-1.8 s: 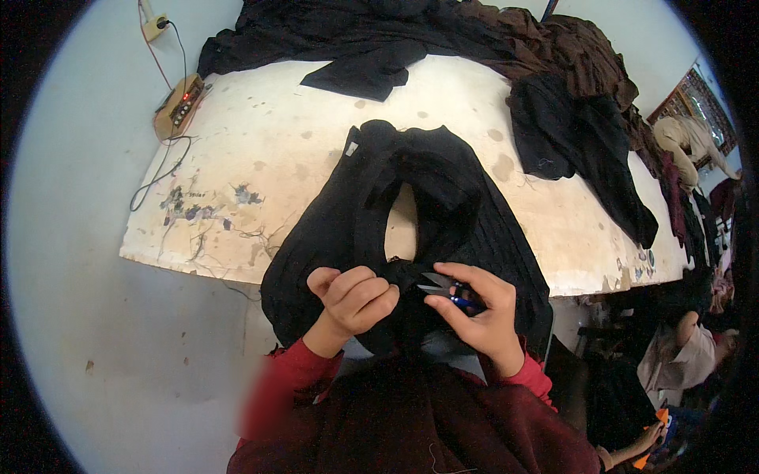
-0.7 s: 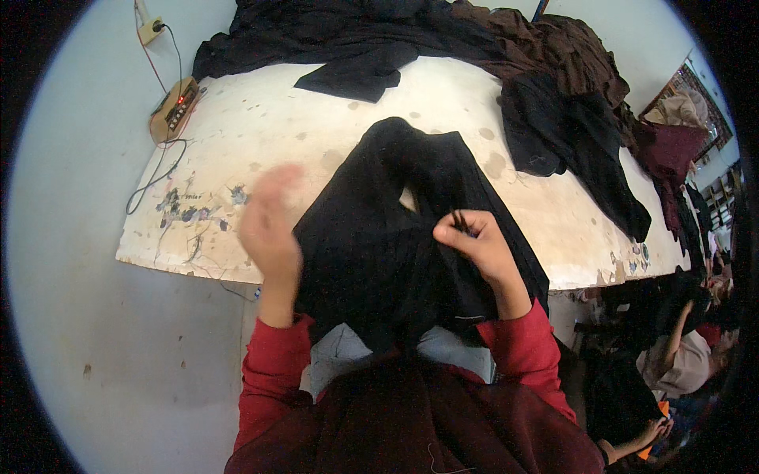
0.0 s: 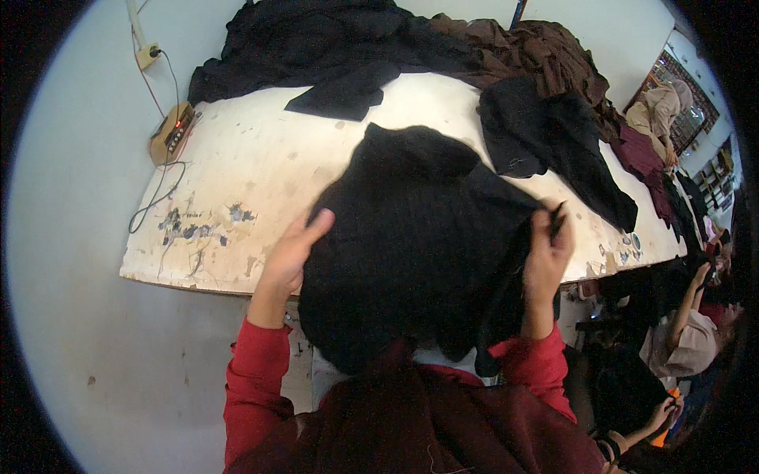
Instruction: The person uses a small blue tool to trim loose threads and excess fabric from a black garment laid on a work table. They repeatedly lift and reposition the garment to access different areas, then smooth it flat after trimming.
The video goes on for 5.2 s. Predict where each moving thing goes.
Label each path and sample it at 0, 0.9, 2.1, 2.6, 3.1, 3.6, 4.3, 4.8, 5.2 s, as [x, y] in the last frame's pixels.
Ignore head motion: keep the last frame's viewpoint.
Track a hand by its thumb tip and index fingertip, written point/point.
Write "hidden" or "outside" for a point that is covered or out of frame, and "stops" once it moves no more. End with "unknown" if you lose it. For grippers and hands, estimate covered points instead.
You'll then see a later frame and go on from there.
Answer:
black pleated garment: [415, 243] [397, 243] [373, 259] [367, 253] [377, 257] [380, 256] [383, 254] stops
small blue thread snips: [555, 218] [492, 256] [470, 333] [449, 357] [470, 331] [485, 291] [465, 284] [462, 291] [463, 293]
left hand: [326, 209]/[327, 201] [358, 286]/[341, 232] [382, 346]/[392, 341] [409, 343]/[423, 336] [422, 297]/[426, 298] [426, 299]/[431, 294] [420, 305]/[422, 293] [425, 305]/[425, 295] [425, 307]/[418, 292]
right hand: [529, 212]/[531, 204] [472, 260]/[484, 225] [442, 332]/[442, 314] [435, 364]/[426, 351] [443, 343]/[442, 317] [464, 294]/[471, 265] [450, 291]/[456, 272] [450, 300]/[451, 281] [442, 298]/[435, 278]

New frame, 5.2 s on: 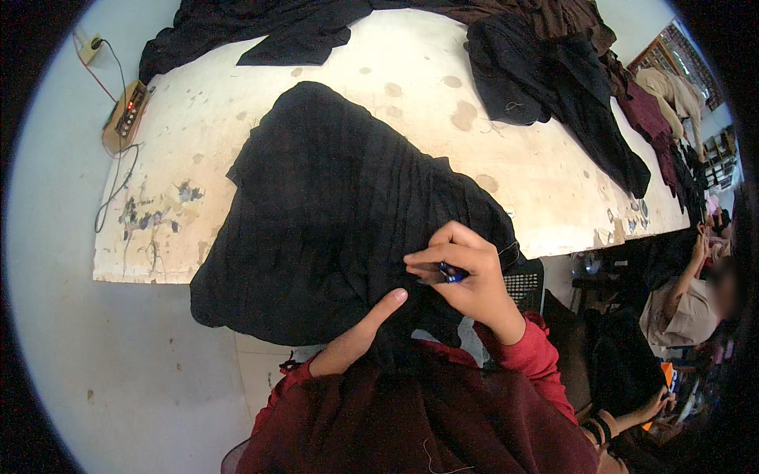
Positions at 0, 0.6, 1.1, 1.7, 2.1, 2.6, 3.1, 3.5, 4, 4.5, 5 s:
small blue thread snips: [446, 273] [451, 280] [446, 300] [448, 263] [436, 289] [454, 293] [446, 281] [438, 295] [449, 295] [428, 295] [440, 299]
left hand: [400, 288]/[393, 266] [392, 302]/[389, 268] [387, 311]/[387, 279] [371, 294]/[393, 280] [368, 293]/[398, 284] [383, 305]/[396, 287] [384, 306]/[400, 282] [381, 310]/[399, 285] [381, 310]/[400, 283] [386, 314]/[397, 282] [397, 315]/[376, 281]
right hand: [420, 278]/[409, 256] [424, 292]/[433, 248] [411, 298]/[411, 277] [410, 262]/[403, 242] [413, 299]/[423, 272] [405, 293]/[416, 279] [408, 294]/[411, 263] [410, 303]/[423, 274] [421, 299]/[432, 275] [404, 306]/[416, 279] [396, 303]/[407, 288]

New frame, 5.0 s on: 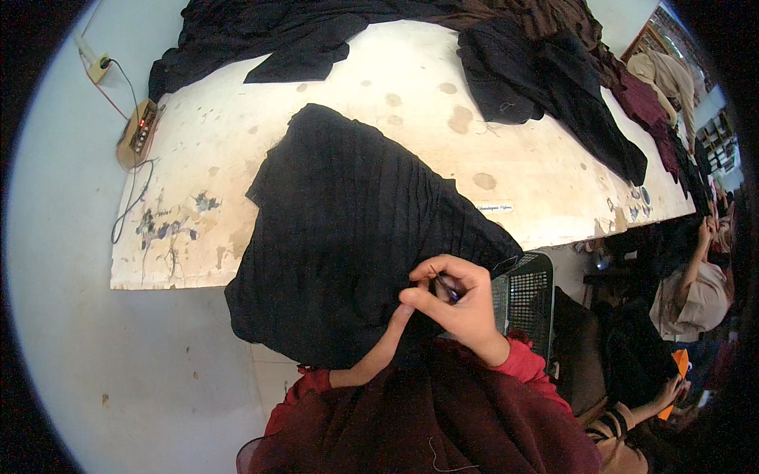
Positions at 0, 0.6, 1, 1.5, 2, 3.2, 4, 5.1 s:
small blue thread snips: [445, 288] [435, 286] [445, 289] [449, 285] [446, 287] [428, 286] [436, 302] [436, 282]
left hand: [406, 308]/[386, 277] [387, 302]/[406, 278] [401, 308]/[397, 282] [393, 304]/[401, 277] [393, 308]/[402, 282] [392, 307]/[353, 280] [383, 308]/[400, 286] [384, 305]/[398, 278]
right hand: [404, 293]/[414, 279] [409, 295]/[420, 266] [404, 294]/[410, 277] [420, 297]/[427, 262] [418, 294]/[425, 274] [415, 294]/[421, 273] [410, 319]/[412, 282] [420, 294]/[427, 272]

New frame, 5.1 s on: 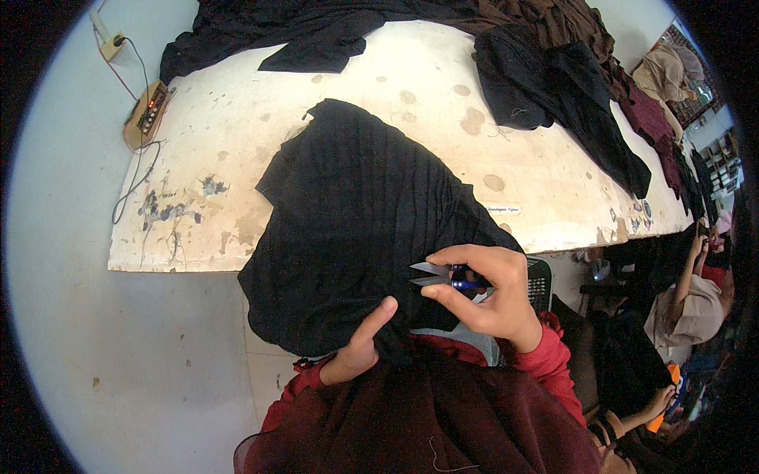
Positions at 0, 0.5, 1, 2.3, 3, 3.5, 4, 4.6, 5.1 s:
small blue thread snips: [446, 277] [450, 278] [459, 281] [446, 284] [440, 287] [437, 283] [441, 281] [443, 268] [428, 263]
left hand: [391, 299]/[405, 273] [387, 303]/[397, 273] [383, 303]/[387, 275] [408, 311]/[391, 273] [391, 305]/[374, 275] [399, 307]/[374, 276] [391, 304]/[374, 272] [397, 299]/[358, 265] [399, 310]/[386, 276]
right hand: [429, 288]/[437, 267] [433, 286]/[440, 263] [417, 296]/[420, 253] [400, 292]/[413, 281] [416, 299]/[425, 265] [417, 289]/[426, 271] [415, 290]/[424, 261] [416, 282]/[424, 266] [411, 281]/[399, 266]

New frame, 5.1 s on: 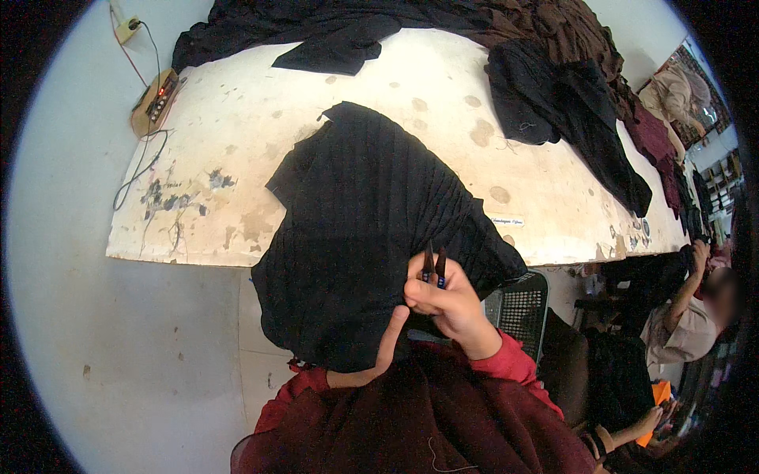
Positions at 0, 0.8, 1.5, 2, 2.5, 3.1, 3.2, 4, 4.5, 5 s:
black pleated garment: [376, 235] [373, 236] [372, 234] [372, 235] [372, 236] [364, 237] [363, 236] [384, 202] stops
small blue thread snips: [433, 269] [438, 283] [426, 281] [421, 282] [443, 275] [433, 203] [417, 197] [434, 205] [449, 214] [414, 262]
left hand: [401, 314]/[390, 280] [395, 312]/[379, 281] [381, 302]/[383, 273] [385, 300]/[375, 277] [389, 302]/[367, 275] [392, 289]/[369, 266] [391, 284]/[369, 262] [393, 216]/[392, 202] [373, 230]/[378, 219] [366, 261]/[387, 234]
right hand: [416, 287]/[404, 272] [415, 288]/[425, 269] [399, 296]/[413, 254] [410, 290]/[415, 272] [419, 291]/[422, 263] [396, 202]/[428, 157] [395, 199]/[419, 162] [400, 207]/[400, 188] [407, 217]/[411, 205] [394, 258]/[387, 239]

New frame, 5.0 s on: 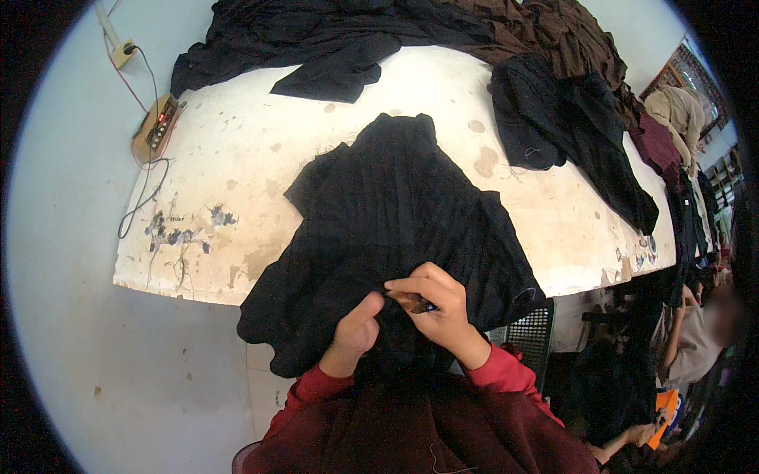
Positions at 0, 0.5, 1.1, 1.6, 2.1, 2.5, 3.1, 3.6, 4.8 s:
small blue thread snips: [417, 303] [441, 267] [429, 258] [441, 245] [437, 270] [445, 261] [439, 270] [429, 269] [437, 277]
left hand: [370, 304]/[390, 276] [397, 278]/[404, 261] [398, 279]/[399, 266] [397, 279]/[400, 262] [399, 286]/[391, 263] [397, 283]/[397, 267] [396, 284]/[397, 265] [395, 285]/[397, 265] [409, 294]/[393, 265]
right hand: [398, 299]/[390, 282] [423, 273]/[427, 245] [430, 266]/[424, 250] [435, 246]/[434, 233] [403, 267]/[411, 262] [413, 265]/[417, 241] [423, 275]/[430, 259] [410, 272]/[418, 257] [404, 272]/[406, 269]

